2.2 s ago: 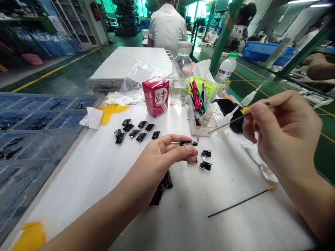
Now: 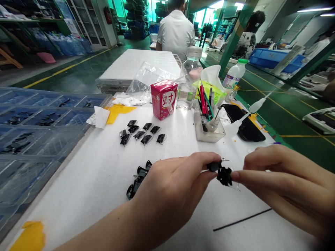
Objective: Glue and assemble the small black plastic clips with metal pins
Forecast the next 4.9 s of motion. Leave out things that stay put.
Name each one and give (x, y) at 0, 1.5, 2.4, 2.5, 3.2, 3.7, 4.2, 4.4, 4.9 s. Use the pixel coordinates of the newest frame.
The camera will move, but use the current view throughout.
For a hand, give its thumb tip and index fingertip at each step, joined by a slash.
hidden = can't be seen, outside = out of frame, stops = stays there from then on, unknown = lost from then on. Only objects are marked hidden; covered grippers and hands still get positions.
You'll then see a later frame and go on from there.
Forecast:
black plastic clip shell: (214, 167) (228, 178) (231, 178) (230, 177) (218, 174) (216, 171) (218, 187) (221, 194) (217, 183)
left hand: (216, 170)/(218, 161) (223, 182)/(229, 174) (222, 185)/(231, 182) (221, 185)/(229, 179) (217, 180)/(220, 175) (221, 173)/(229, 182) (227, 188)/(222, 194) (232, 195)/(224, 201) (222, 179)/(221, 193)
right hand: (249, 175)/(226, 178) (251, 178)/(231, 178) (244, 182)/(231, 180) (243, 180)/(231, 180) (219, 178)/(218, 188) (216, 184)/(222, 193) (223, 191)/(212, 186) (223, 193)/(209, 191) (221, 190)/(213, 183)

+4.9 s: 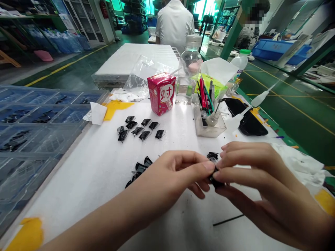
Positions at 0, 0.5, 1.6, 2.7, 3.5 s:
black plastic clip shell: (216, 178) (215, 166) (208, 158) (211, 162) (213, 170)
black rod with orange tip: (237, 218) (237, 218) (237, 218) (226, 170) hidden
left hand: (222, 174)/(220, 189) (221, 174)/(227, 166) (217, 152)/(215, 159) (221, 180)/(221, 169) (222, 181)/(222, 191)
right hand: (221, 186)/(212, 178) (217, 172)/(211, 170) (223, 170)/(221, 167) (234, 178)/(229, 181) (227, 169)/(220, 176)

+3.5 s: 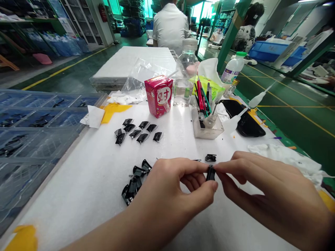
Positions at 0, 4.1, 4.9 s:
black plastic clip shell: hidden (157, 171) (205, 165)
left hand: (219, 185)/(219, 194) (150, 168)/(153, 164) (203, 153)/(206, 156)

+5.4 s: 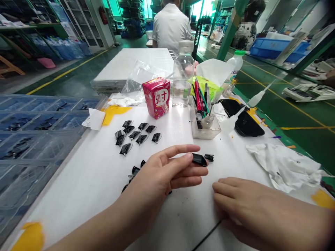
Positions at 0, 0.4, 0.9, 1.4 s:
black plastic clip shell: (199, 160) (204, 169) (206, 175) (209, 181)
black rod with orange tip: (212, 231) (219, 213) (222, 210) (222, 210)
left hand: (196, 153)/(199, 149) (211, 170)/(207, 163) (226, 187)/(206, 183) (237, 200)/(224, 182)
right hand: (230, 214)/(225, 226) (228, 204)/(230, 212) (211, 183)/(217, 191) (222, 122)/(228, 117)

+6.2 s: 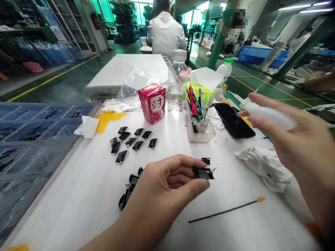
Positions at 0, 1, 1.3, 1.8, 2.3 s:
black plastic clip shell: (203, 173) (186, 157) (175, 144) (181, 149) (182, 151)
thin metal applicator stick: (206, 115) (230, 111) (204, 151) (199, 154) (203, 153)
left hand: (215, 185)/(209, 171) (200, 166)/(194, 156) (186, 147)/(183, 143) (191, 152)/(188, 146) (192, 153)/(189, 147)

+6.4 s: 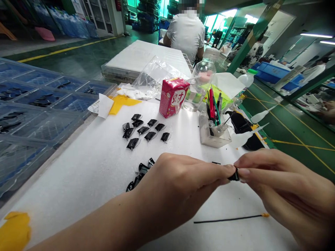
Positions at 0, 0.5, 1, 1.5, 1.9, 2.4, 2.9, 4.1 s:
black plastic clip shell: (234, 175) (234, 175) (226, 173) (230, 177) (224, 174) (227, 191) (220, 171) (226, 173)
left hand: (226, 179)/(234, 174) (227, 180)/(237, 179) (228, 177)/(231, 179) (230, 184)/(229, 190) (232, 174)/(237, 179) (242, 195)/(239, 195) (225, 169)/(239, 175) (222, 177)/(231, 177)
right hand: (251, 177)/(236, 179) (248, 176)/(238, 179) (227, 176)/(216, 176) (226, 181)/(220, 185) (227, 185)/(226, 170) (240, 188)/(220, 195) (227, 182)/(226, 178) (225, 177)/(216, 176)

